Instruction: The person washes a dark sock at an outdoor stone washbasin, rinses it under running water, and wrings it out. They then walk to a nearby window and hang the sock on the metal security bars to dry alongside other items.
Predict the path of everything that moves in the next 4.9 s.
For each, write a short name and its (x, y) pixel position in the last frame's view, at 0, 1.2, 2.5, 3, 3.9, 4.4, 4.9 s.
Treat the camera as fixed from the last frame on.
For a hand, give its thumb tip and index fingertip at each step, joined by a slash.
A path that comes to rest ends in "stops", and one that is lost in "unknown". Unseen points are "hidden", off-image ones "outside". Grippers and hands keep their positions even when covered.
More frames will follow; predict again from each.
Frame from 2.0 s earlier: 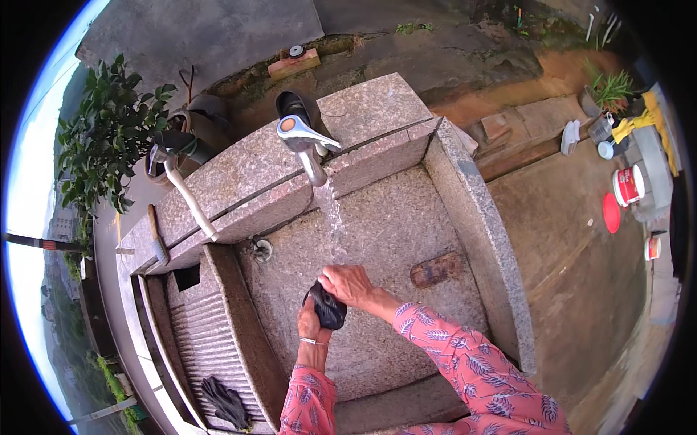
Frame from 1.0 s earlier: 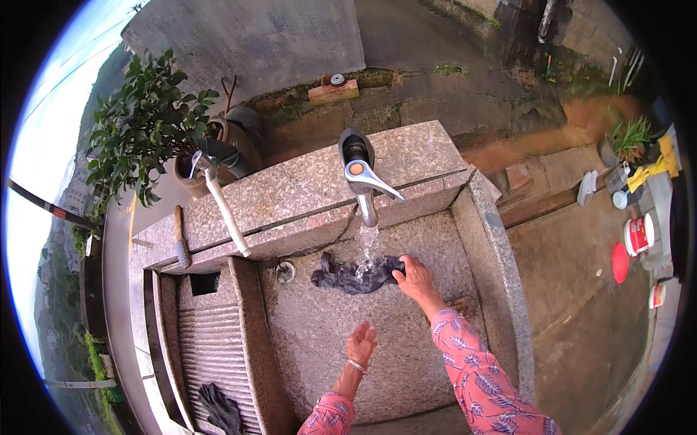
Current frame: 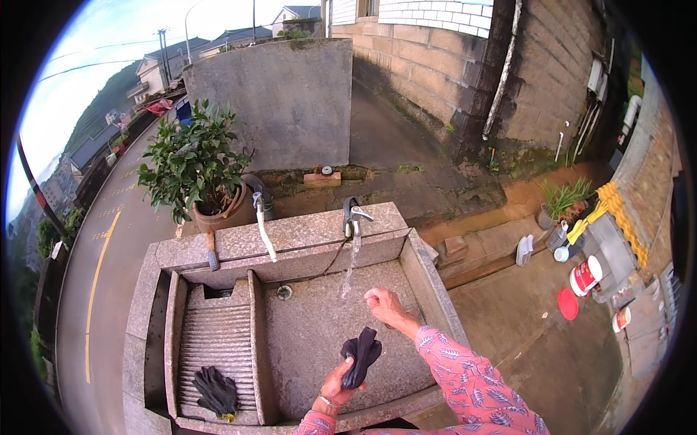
dark sock: (360, 357) (374, 362) (357, 380) (356, 385) (371, 383) (355, 370) (346, 379)
left hand: (345, 358)/(360, 362) (365, 361)/(385, 361) (364, 366)/(369, 377) (368, 368)/(368, 372) (367, 361)/(386, 379) (366, 371)/(353, 374) (335, 357)/(351, 370)
right hand: (370, 300)/(369, 294) (363, 325)/(360, 328) (348, 330)/(344, 332) (340, 350)/(344, 348) (365, 322)/(363, 342) (348, 339)/(350, 348) (349, 337)/(350, 351)

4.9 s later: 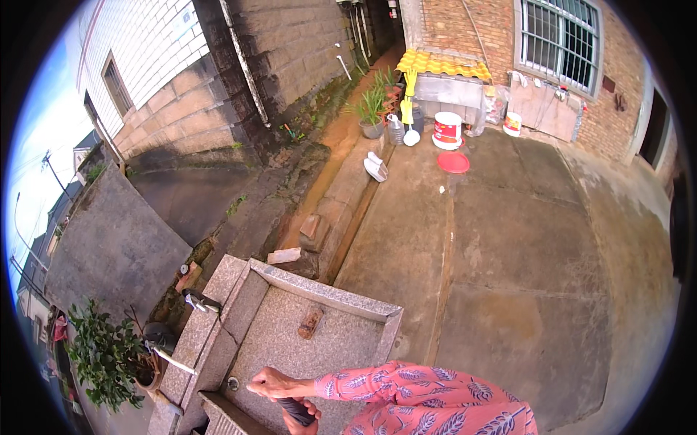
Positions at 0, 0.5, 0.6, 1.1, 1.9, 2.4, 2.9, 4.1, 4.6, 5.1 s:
dark sock: (294, 409) (290, 412) (289, 412) (273, 412) (285, 396) (292, 404) (304, 398) (287, 428) (291, 427) (277, 422)
left hand: (278, 401)/(298, 398) (274, 401)/(298, 395) (264, 403)/(286, 396) (225, 411)/(247, 415) (313, 391)/(303, 409) (337, 403)/(332, 400) (324, 396)/(319, 392) (299, 423)/(315, 418) (262, 417)/(284, 417) (262, 409)/(268, 404)
right hand: (250, 387)/(265, 394) outside outside (257, 383)/(270, 395) (240, 384)/(258, 393) (249, 400)/(267, 403) (275, 386)/(283, 395) outside/(285, 425) outside outside

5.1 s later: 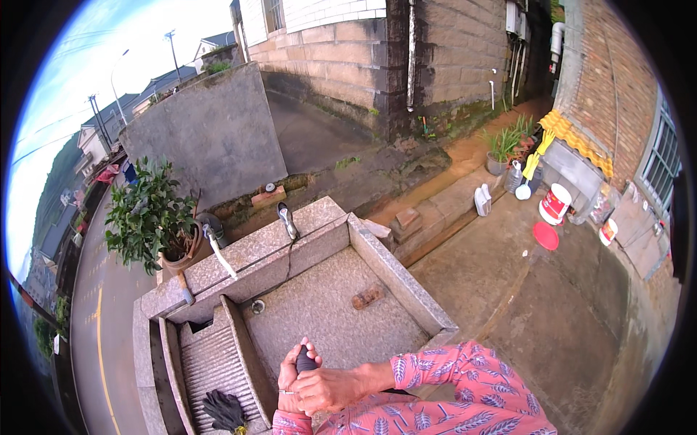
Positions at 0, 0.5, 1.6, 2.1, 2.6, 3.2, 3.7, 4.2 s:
dark sock: (306, 363) (297, 354) (332, 350) (336, 350) (342, 359) (338, 370) (334, 341) (318, 369)
left hand: (297, 344)/(304, 343) (265, 333)/(280, 342) (351, 342)/(342, 357) (381, 362)/(374, 364) (379, 373)/(375, 371) (331, 348)/(326, 343) (322, 348)/(340, 347) (333, 371)/(341, 352)
right hand: (310, 414)/(307, 406) (308, 355)/(307, 362) (304, 309)/(307, 322) (304, 328)/(313, 337) (308, 341)/(315, 349) (333, 354)/(324, 354) (317, 302)/(319, 306) (317, 413)/(317, 405)

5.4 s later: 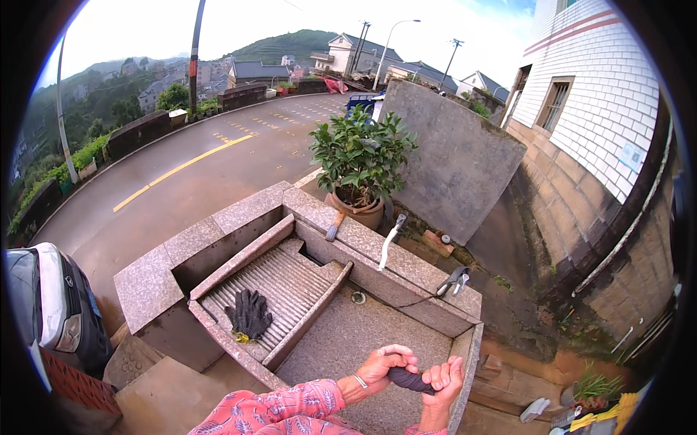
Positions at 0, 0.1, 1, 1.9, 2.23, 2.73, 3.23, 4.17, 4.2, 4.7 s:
dark sock: (409, 380) (413, 379) (410, 385) (392, 391) (385, 391) (374, 394) (372, 399) outside outside hidden
left hand: (406, 362)/(409, 354) (412, 365)/(416, 360) (413, 423)/(414, 418) (392, 421)/(391, 420) (385, 419)/(389, 419) (386, 417)/(389, 414) (389, 415)/(392, 412) outside outside unknown
right hand: (466, 360)/(453, 364) (463, 357)/(453, 360) (424, 343)/(418, 354) (398, 353)/(394, 363) (389, 354)/(386, 362) (367, 366)/(360, 365) (357, 377)/(351, 379) outside outside unknown

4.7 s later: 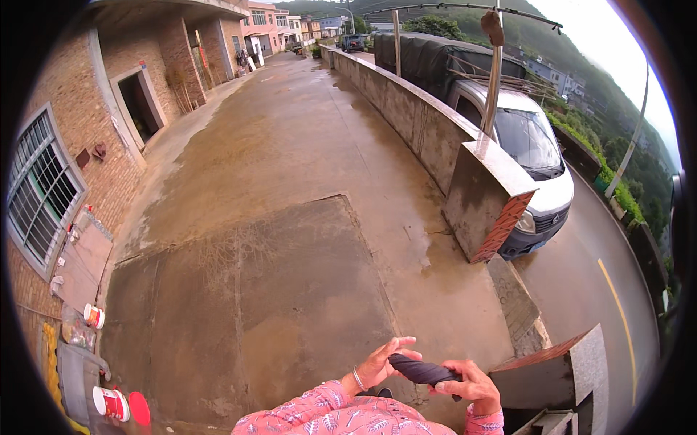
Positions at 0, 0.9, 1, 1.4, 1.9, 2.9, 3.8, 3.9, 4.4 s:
dark sock: (423, 371) (299, 253) (296, 250) (297, 211) (291, 195) (216, 173) (175, 166) (171, 167) (144, 176)
left hand: (397, 341)/(413, 344) (297, 250)/(313, 253) (296, 247)/(310, 249) (294, 205)/(301, 208) (294, 187)/(296, 197) (223, 177)/(224, 181) (181, 173)/(183, 177) (177, 174)/(180, 177) (144, 181)/(147, 183)
right hand: (441, 387)/(438, 383) (305, 252)/(311, 254) (305, 247)/(309, 251) (310, 207)/(311, 206) (302, 186)/(299, 188) (217, 159)/(215, 161) (171, 155)/(170, 156) (166, 157)/(165, 158) (150, 168)/(150, 168)

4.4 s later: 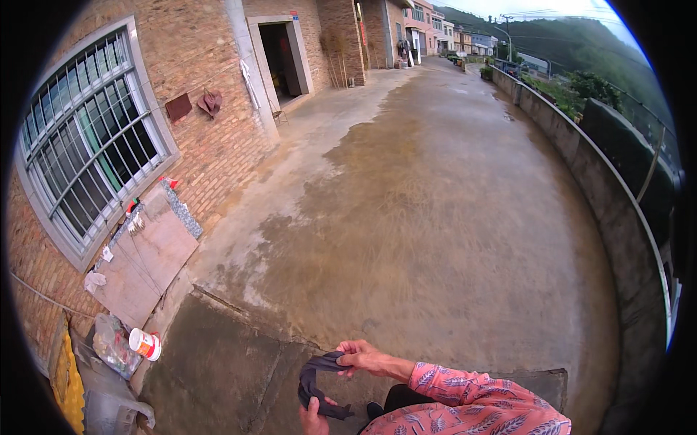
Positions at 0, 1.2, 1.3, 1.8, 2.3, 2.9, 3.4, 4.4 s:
dark sock: (311, 377) (259, 229) (255, 220) (233, 195) (225, 173) (192, 190) (157, 205) (137, 221)
dark sock: hidden hidden hidden hidden (210, 194) (188, 198) (150, 211) (136, 223)
left hand: (315, 400)/(320, 396) (254, 224)/(258, 224) (248, 216)/(252, 216) (222, 198)/(225, 200) (205, 194)/(206, 194) (189, 194)/(193, 193) (153, 206)/(152, 208) (138, 219)/(138, 221)
right hand: (338, 361)/(336, 359) (271, 232)/(262, 224) (266, 222)/(260, 215) (232, 193)/(235, 198) (224, 173)/(225, 174) (192, 183)/(191, 186) (164, 201)/(163, 203) (138, 218)/(137, 220)

